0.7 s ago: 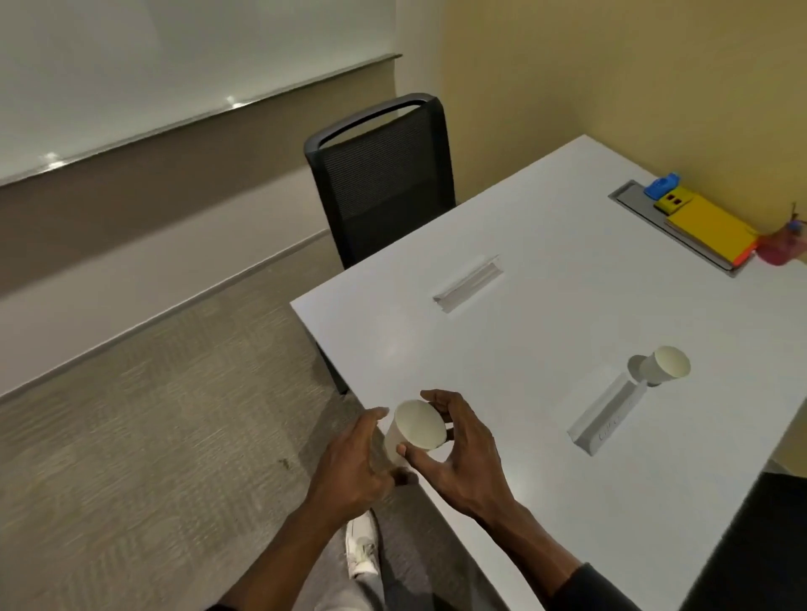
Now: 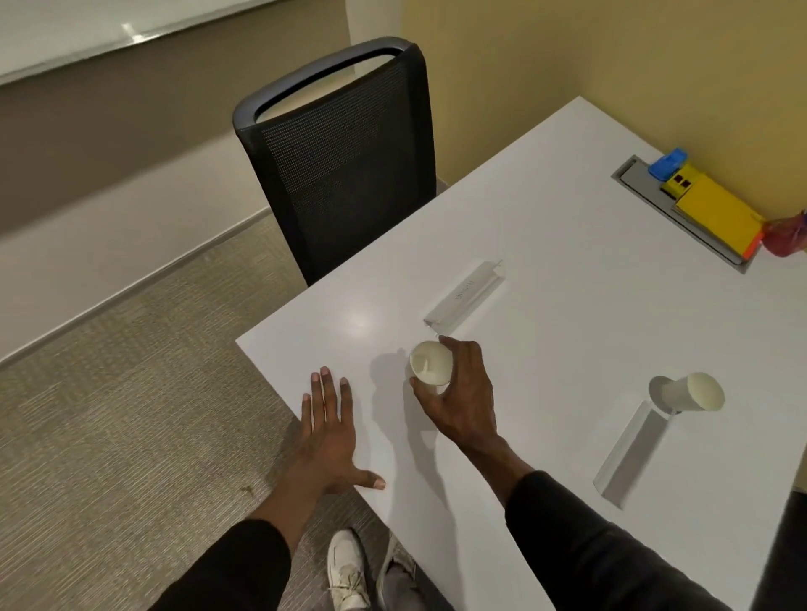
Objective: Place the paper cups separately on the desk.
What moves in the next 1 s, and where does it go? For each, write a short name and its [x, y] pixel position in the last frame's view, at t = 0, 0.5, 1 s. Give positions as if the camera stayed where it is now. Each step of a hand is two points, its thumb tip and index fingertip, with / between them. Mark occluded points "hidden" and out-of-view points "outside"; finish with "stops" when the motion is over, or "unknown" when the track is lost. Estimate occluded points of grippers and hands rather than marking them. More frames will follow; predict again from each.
white paper cup: [431, 365] [414, 341] [413, 338]
right hand: [410, 378]/[443, 340] [399, 352]/[428, 322] [392, 351]/[431, 312]

